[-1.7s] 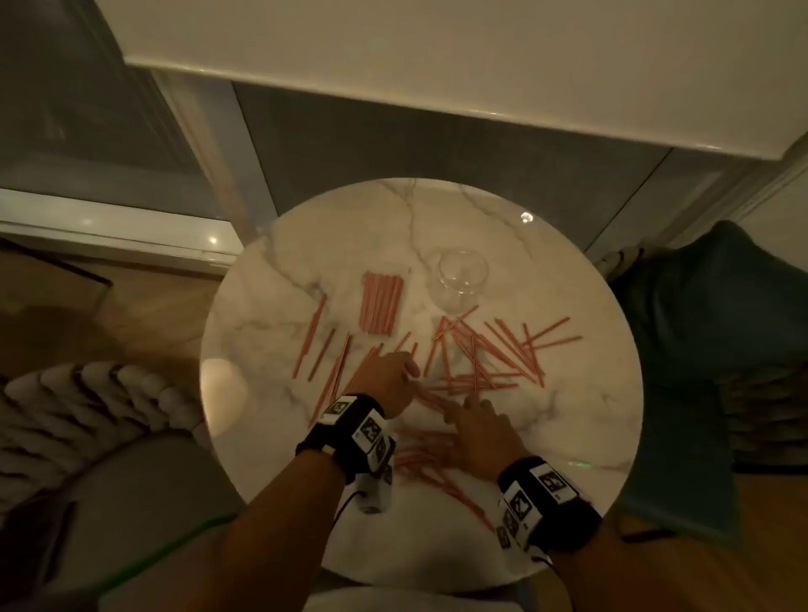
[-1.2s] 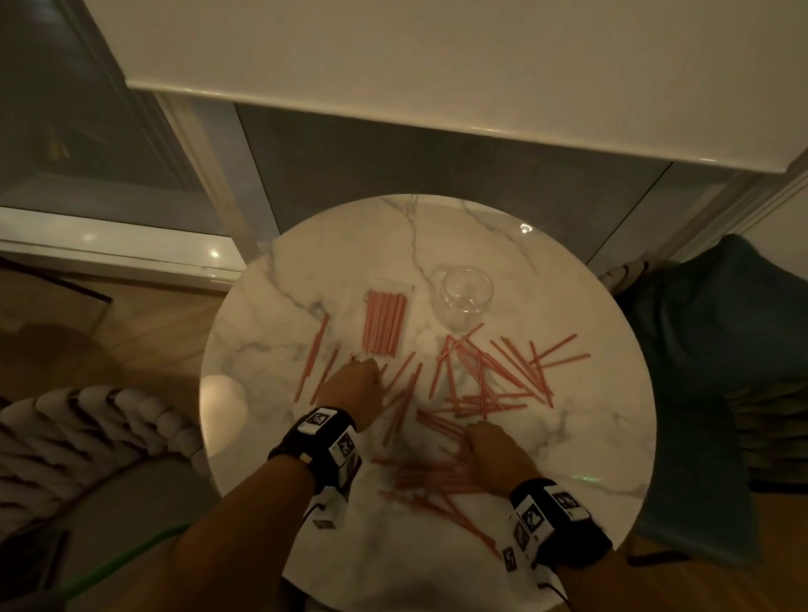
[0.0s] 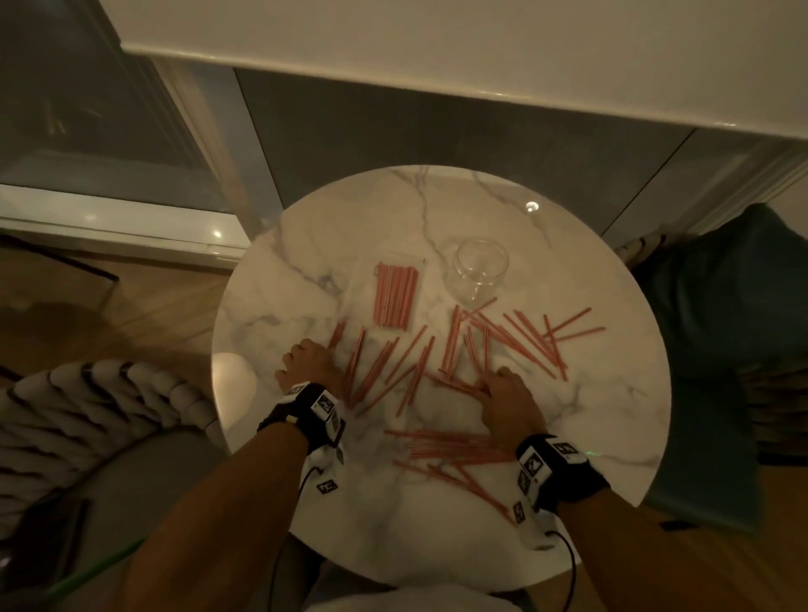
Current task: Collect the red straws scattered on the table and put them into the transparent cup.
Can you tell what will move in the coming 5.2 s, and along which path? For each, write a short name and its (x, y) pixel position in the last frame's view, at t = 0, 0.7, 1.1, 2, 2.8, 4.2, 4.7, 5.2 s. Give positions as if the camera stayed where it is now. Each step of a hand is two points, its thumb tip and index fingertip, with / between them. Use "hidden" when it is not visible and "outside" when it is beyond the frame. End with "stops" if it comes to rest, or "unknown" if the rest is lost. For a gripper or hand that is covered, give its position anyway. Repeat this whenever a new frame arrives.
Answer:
bunch of red straws: (477, 357) (483, 376) (484, 375) (485, 369) (477, 352) (487, 329) (499, 330) (471, 331)
left hand: (327, 356)/(307, 351) (411, 360)/(395, 361) (444, 347)/(408, 340) (398, 349)/(392, 351) (406, 384)/(399, 377) (467, 365)/(465, 376) (448, 326)/(465, 353) (468, 306)/(483, 343)
right hand: (486, 396)/(478, 392) (488, 410)/(486, 415) (505, 419)/(500, 415) (525, 430)/(532, 433) (480, 368)/(493, 367) (487, 329)/(468, 341) (498, 320)/(486, 348) (465, 331)/(455, 356)

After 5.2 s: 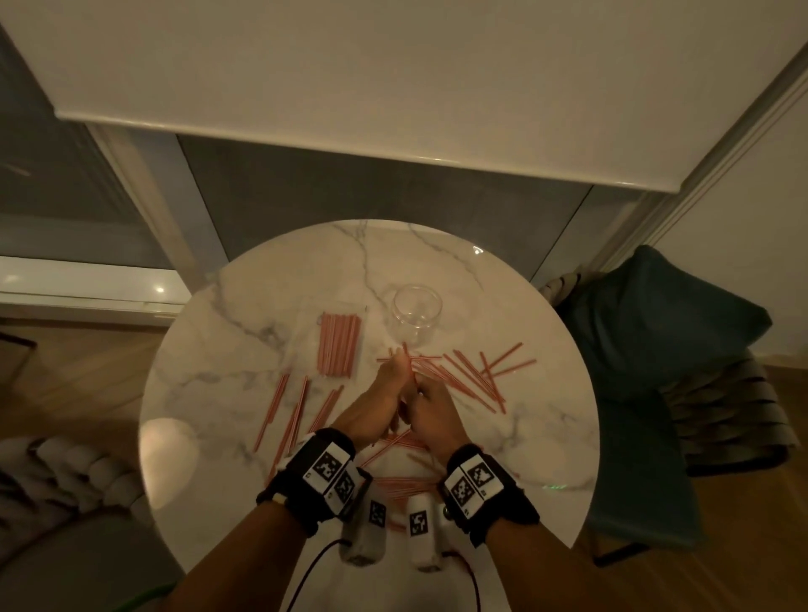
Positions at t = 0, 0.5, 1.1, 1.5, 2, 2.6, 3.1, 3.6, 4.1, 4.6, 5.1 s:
bunch of red straws: (408, 372) (411, 384) (453, 276) (438, 290) (416, 313) stops
bunch of red straws: hidden hidden hidden hidden hidden hidden hidden (402, 427) (389, 427) (391, 409) (408, 376)
left hand: (398, 349)/(419, 383) (424, 348)/(430, 351) (387, 412)/(354, 376) (381, 443)/(351, 390) (381, 450)/(354, 390) (313, 383)/(302, 390) (314, 428)/(289, 405) (312, 431)/(296, 430) (314, 427)/(302, 424) (313, 425)/(306, 429) (341, 397)/(341, 409)
right hand: (401, 373)/(392, 398) (375, 422)/(393, 436) (459, 222)/(456, 255) (441, 254)/(433, 276) (415, 353)/(417, 359) (402, 469)/(406, 434) (389, 459)/(395, 437) (454, 458)/(444, 454) (377, 463)/(383, 453) (385, 422)/(403, 441) (397, 386)/(393, 404)

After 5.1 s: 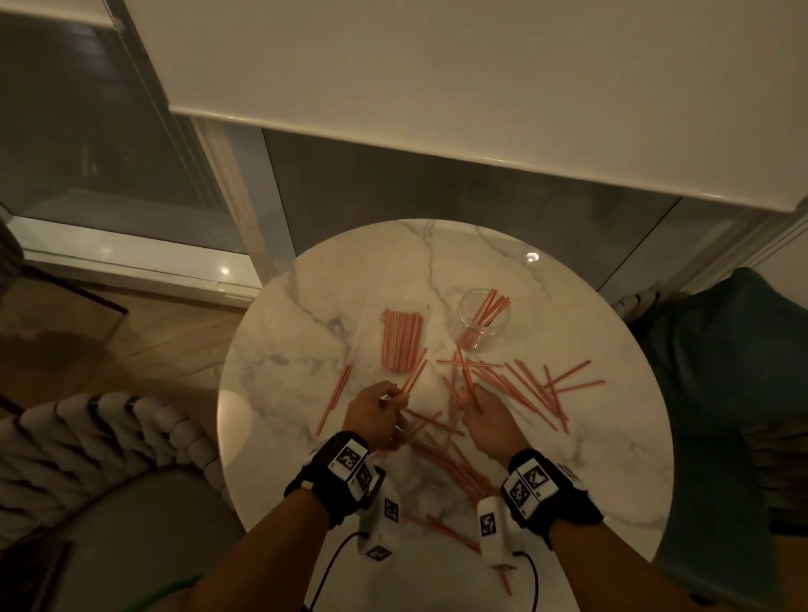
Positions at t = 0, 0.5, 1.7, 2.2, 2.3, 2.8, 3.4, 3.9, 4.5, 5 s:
bunch of red straws: (466, 381) (448, 359) (525, 298) (515, 293) (492, 307) (484, 317) stops
bunch of red straws: hidden hidden hidden hidden hidden hidden (454, 466) (443, 439) (440, 429) (440, 420)
left hand: (404, 395)/(403, 406) (445, 392)/(442, 408) (437, 419)/(392, 362) (431, 425)/(393, 378) (432, 426)/(393, 377) (427, 421)/(393, 379) (390, 432)/(331, 379) (362, 429)/(367, 413) (383, 424)/(352, 404) (381, 420)/(367, 425)
right hand: (460, 391)/(455, 408) (441, 358)/(431, 383) (513, 254)/(518, 282) (529, 247)/(520, 278) (517, 246)/(505, 277) (468, 340)/(476, 358) (465, 559)/(488, 473) (459, 460)/(455, 450) (461, 440)/(457, 437) (464, 440)/(470, 456)

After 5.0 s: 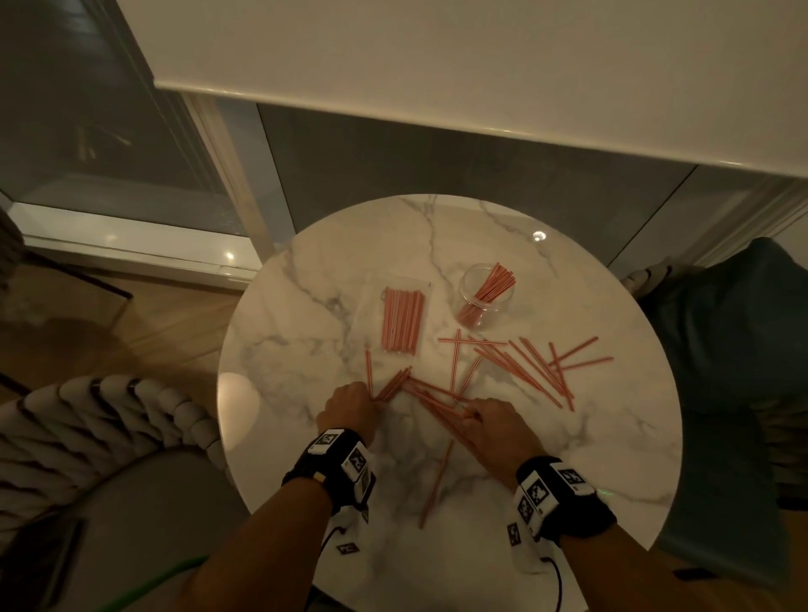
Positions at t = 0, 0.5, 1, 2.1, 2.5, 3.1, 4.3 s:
bunch of red straws: (442, 399) (449, 396) (461, 401) (492, 324) (541, 251) (493, 281) (487, 291)
left hand: (381, 400)/(368, 404) (419, 384)/(414, 386) (419, 380)/(417, 385) (454, 344)/(450, 352) (440, 421)/(410, 359) (430, 443)/(411, 362) (432, 442)/(419, 368)
right hand: (466, 418)/(472, 434) (496, 420)/(490, 419) (494, 411)/(498, 423) (489, 297)/(463, 316) (537, 219)/(537, 257) (514, 219)/(494, 243) (507, 420)/(480, 376)

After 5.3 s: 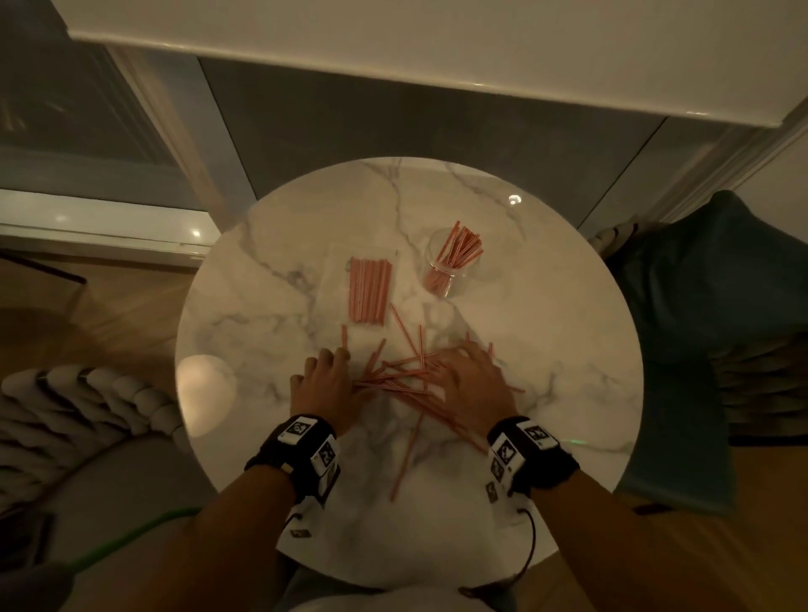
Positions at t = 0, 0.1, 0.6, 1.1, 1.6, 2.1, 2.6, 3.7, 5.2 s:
few red straws: hidden (441, 371) (429, 372) (441, 376) (453, 353) (448, 320) (466, 303) (496, 198) (462, 256)
few red straws: (374, 360) (374, 360) (380, 371) (390, 366) (408, 337) (418, 313) (407, 303) hidden hidden
left hand: (376, 386)/(347, 358) (380, 390)/(349, 353) (369, 385)/(365, 382) (384, 379)/(377, 380) (391, 368)/(396, 370) (408, 333)/(429, 338) (397, 331)/(401, 334) (399, 388)/(322, 333) (371, 376)/(372, 375)
right hand: (444, 367)/(440, 348) (463, 362)/(481, 342) (434, 388)/(442, 382) (455, 378)/(456, 386) (466, 383)/(457, 377) (441, 324)/(430, 343) (451, 301)/(441, 321) (490, 168)/(481, 205) (421, 423)/(455, 380)

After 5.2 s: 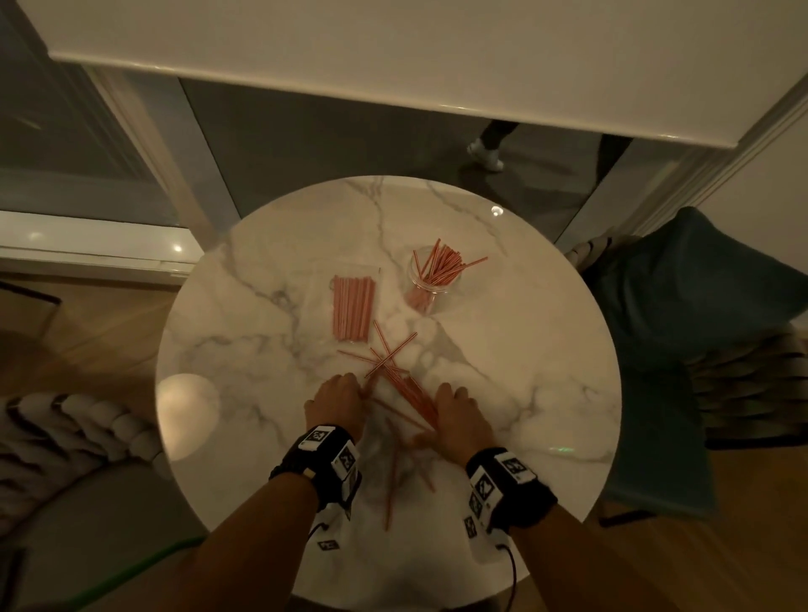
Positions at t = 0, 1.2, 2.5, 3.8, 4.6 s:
few red straws: (423, 401) (450, 408) (429, 398) (380, 354) (380, 366)
left hand: (355, 394)/(356, 393) (420, 364)/(380, 357) (357, 375)/(359, 384) (377, 334)/(392, 323) (354, 321)/(379, 328)
right hand: (406, 440)/(439, 395) (459, 432)/(456, 442) (413, 410)/(436, 410) (379, 378)/(367, 378) (386, 380)/(386, 400)

